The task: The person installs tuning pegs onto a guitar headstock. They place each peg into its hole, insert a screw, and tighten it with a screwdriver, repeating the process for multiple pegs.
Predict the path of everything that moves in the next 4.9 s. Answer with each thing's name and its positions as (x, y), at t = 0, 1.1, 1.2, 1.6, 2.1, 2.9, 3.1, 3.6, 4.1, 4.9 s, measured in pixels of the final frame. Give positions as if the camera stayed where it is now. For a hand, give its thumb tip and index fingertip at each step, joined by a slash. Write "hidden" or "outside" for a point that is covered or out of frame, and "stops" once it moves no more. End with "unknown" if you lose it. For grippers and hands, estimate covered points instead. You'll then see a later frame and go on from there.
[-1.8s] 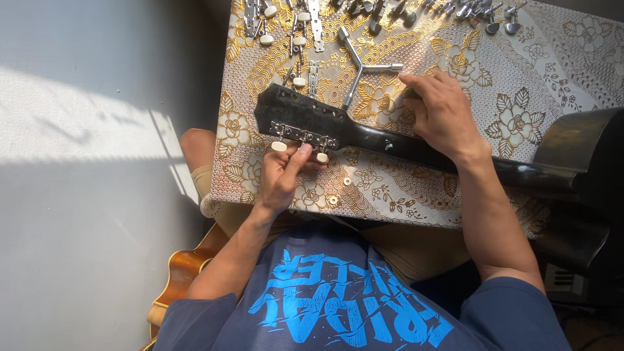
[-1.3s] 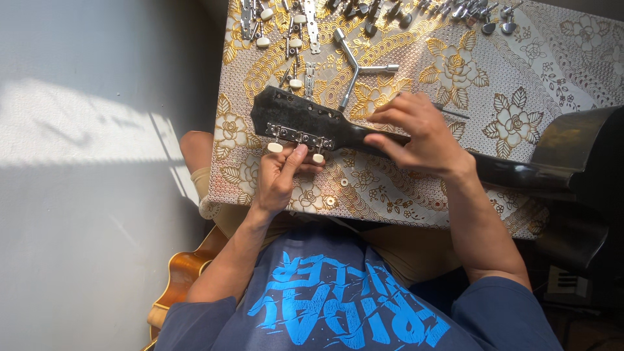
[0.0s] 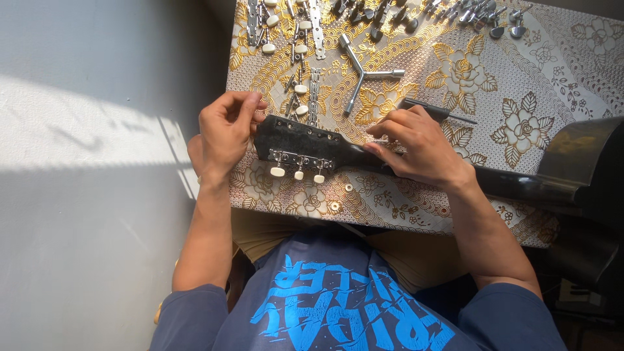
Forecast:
silver tuner mounting plate: (314, 97) (318, 102) (323, 100) (326, 94) (318, 124) (347, 125) (360, 129) (356, 126) (328, 130) (295, 127)
left hand: (257, 95)/(263, 100) (273, 81)/(273, 83) (272, 80)/(274, 85) (286, 83)/(286, 72) (279, 106)/(286, 102) (288, 89)/(286, 80) (285, 86)/(279, 83) (275, 99)/(271, 94) (263, 111)/(263, 107) (262, 111)/(260, 107)
right hand: (366, 147)/(369, 136) (325, 71)/(328, 76) (327, 67)/(331, 72) (318, 80)/(318, 84) (304, 115)/(301, 122) (353, 118)/(351, 118) (365, 123)/(372, 118) (361, 133)/(367, 128) (334, 131)/(335, 129) (303, 135)/(304, 128)

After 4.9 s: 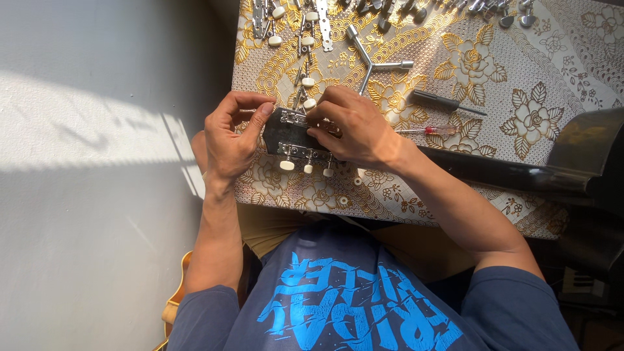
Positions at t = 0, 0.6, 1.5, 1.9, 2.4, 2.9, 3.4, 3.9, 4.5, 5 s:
screwdriver with clear and red handle: (427, 131) (397, 133) (392, 79) (377, 86) (370, 90) (369, 89) (372, 94) (375, 75) (386, 71) (335, 128)
tiny metal screw: hidden hidden (318, 70) (309, 84) (308, 88) (309, 88) (309, 86) (313, 91) hidden hidden
left hand: (271, 104)/(269, 100) (268, 102)/(264, 101) (312, 73)/(310, 68) (300, 80)/(302, 84) (304, 85)/(304, 87) (306, 87)/(302, 88) (304, 83)/(302, 86) (313, 93)/(310, 91) (300, 85)/(300, 85) (273, 123)/(272, 123)
right hand: (312, 129)/(312, 121) (383, 117)/(389, 112) (379, 87)/(376, 79) (359, 93)/(363, 91) (353, 97)/(359, 96) (353, 95)/(358, 94) (371, 103)/(365, 106) (361, 82)/(364, 79) (349, 76)/(334, 95) (313, 128)/(313, 117)

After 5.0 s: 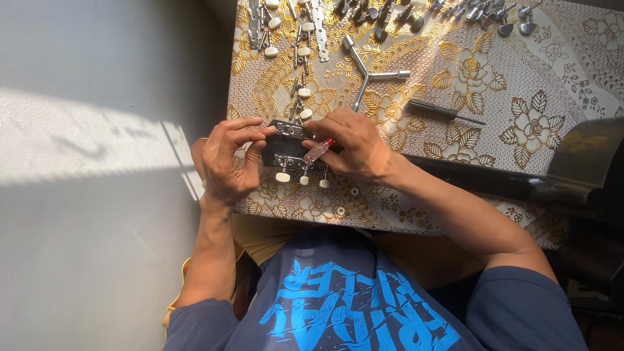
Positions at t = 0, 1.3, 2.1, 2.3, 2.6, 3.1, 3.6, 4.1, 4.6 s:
silver tuner mounting plate: (299, 132) (302, 131) (302, 131) (303, 131) (302, 131) (332, 133) (344, 135) (357, 124) (312, 137)
screwdriver with clear and red handle: (329, 143) (331, 146) (328, 148) (328, 148) (328, 147) (342, 105) (374, 130) (372, 121) (334, 135)
left hand: (266, 139)/(265, 139) (266, 135)/(266, 137) (269, 137)/(268, 138) (269, 137)/(268, 138) (267, 134)/(267, 136) (253, 125)/(253, 129) (257, 117)/(260, 121) (265, 120)/(266, 122) (258, 117)/(257, 119)
right hand: (308, 141)/(307, 131) (307, 142)/(306, 126) (307, 141)/(304, 133) (306, 141)/(304, 133) (305, 142)/(303, 130) (340, 110)/(333, 102) (359, 140)/(357, 128) (359, 129)/(364, 122) (322, 144)/(324, 137)

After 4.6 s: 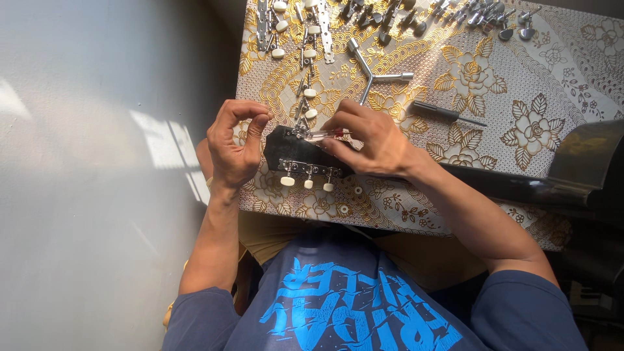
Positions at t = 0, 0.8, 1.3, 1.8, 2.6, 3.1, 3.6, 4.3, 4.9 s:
silver tuner mounting plate: (317, 135) (359, 126) (359, 126) (359, 126) (359, 126) (359, 126) (375, 136) (328, 144) (316, 141)
screwdriver with clear and red handle: (338, 133) (366, 143) (367, 145) (356, 150) (379, 131) (391, 123) (412, 103) (395, 119) hidden
tiny metal screw: hidden (302, 132) (305, 135) (320, 137) (348, 117) (361, 108) hidden hidden hidden
left hand: (265, 112)/(264, 114) (300, 137)/(291, 122) (302, 140)/(294, 126) (316, 139)/(318, 116) (346, 116)/(354, 87) (355, 106)/(362, 88) (346, 128)/(344, 125) (297, 145)/(303, 132) (295, 144)/(298, 132)
right hand: (327, 141)/(328, 135) (361, 147)/(355, 143) (364, 150)/(356, 147) (353, 144)/(335, 134) (372, 128)/(347, 118) (387, 120)/(363, 105) (413, 105)/(394, 85) (392, 118)/(369, 107) (348, 141)/(325, 138)

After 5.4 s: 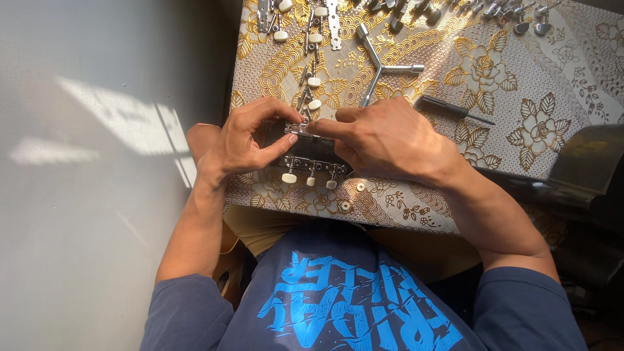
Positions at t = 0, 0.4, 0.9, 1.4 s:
silver tuner mounting plate: (311, 132) (310, 132) (308, 133) (290, 130)
right hand: (342, 141)/(317, 134) (341, 139)/(325, 136) (327, 140)/(317, 140) (324, 141)/(324, 140)

